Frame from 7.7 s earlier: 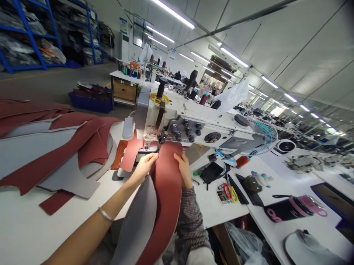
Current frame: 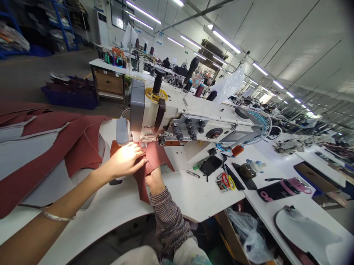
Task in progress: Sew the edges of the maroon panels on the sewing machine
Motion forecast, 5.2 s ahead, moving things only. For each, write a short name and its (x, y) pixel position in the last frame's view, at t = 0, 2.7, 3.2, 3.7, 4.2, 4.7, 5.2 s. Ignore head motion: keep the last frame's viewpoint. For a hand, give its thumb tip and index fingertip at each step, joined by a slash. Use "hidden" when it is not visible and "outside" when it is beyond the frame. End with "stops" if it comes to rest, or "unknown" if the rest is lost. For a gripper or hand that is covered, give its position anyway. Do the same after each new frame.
maroon and gray curved panel: (148, 158) (125, 154) stops
maroon and gray curved panel: (36, 160) outside (35, 230) (126, 247) (152, 224) (144, 206) (140, 205)
left hand: (147, 159)/(145, 156) (65, 157)/(59, 152) unknown
right hand: (151, 149)/(143, 151) (158, 144)/(159, 145) (148, 159)/(148, 164) (150, 186)/(150, 176) (175, 175)/(169, 172) (159, 150)/(159, 147) (159, 148)/(159, 145)

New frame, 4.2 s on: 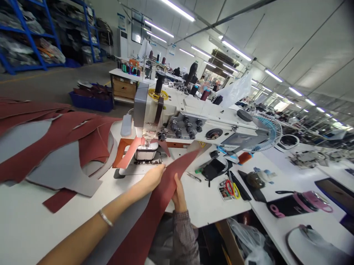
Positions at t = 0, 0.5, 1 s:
maroon and gray curved panel: (145, 215) (140, 197) (140, 198)
left hand: (164, 168)/(164, 172) (147, 151)/(150, 154) (147, 147)/(149, 156)
right hand: (174, 174)/(169, 172) (161, 149)/(161, 146) (161, 147)/(161, 145)

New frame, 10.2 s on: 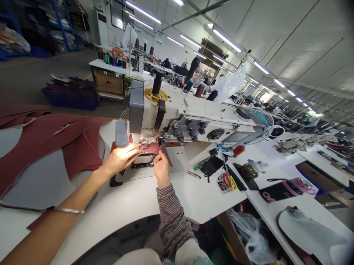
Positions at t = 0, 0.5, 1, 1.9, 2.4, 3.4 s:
maroon and gray curved panel: (148, 149) (149, 150) (147, 148) (121, 159) stops
maroon and gray curved panel: (28, 146) (28, 146) (28, 146) outside (98, 260) (147, 213)
left hand: (139, 154)/(142, 153) (139, 152)/(141, 152) (138, 152)/(141, 151) outside/(3, 173) (135, 223)/(140, 226) unknown

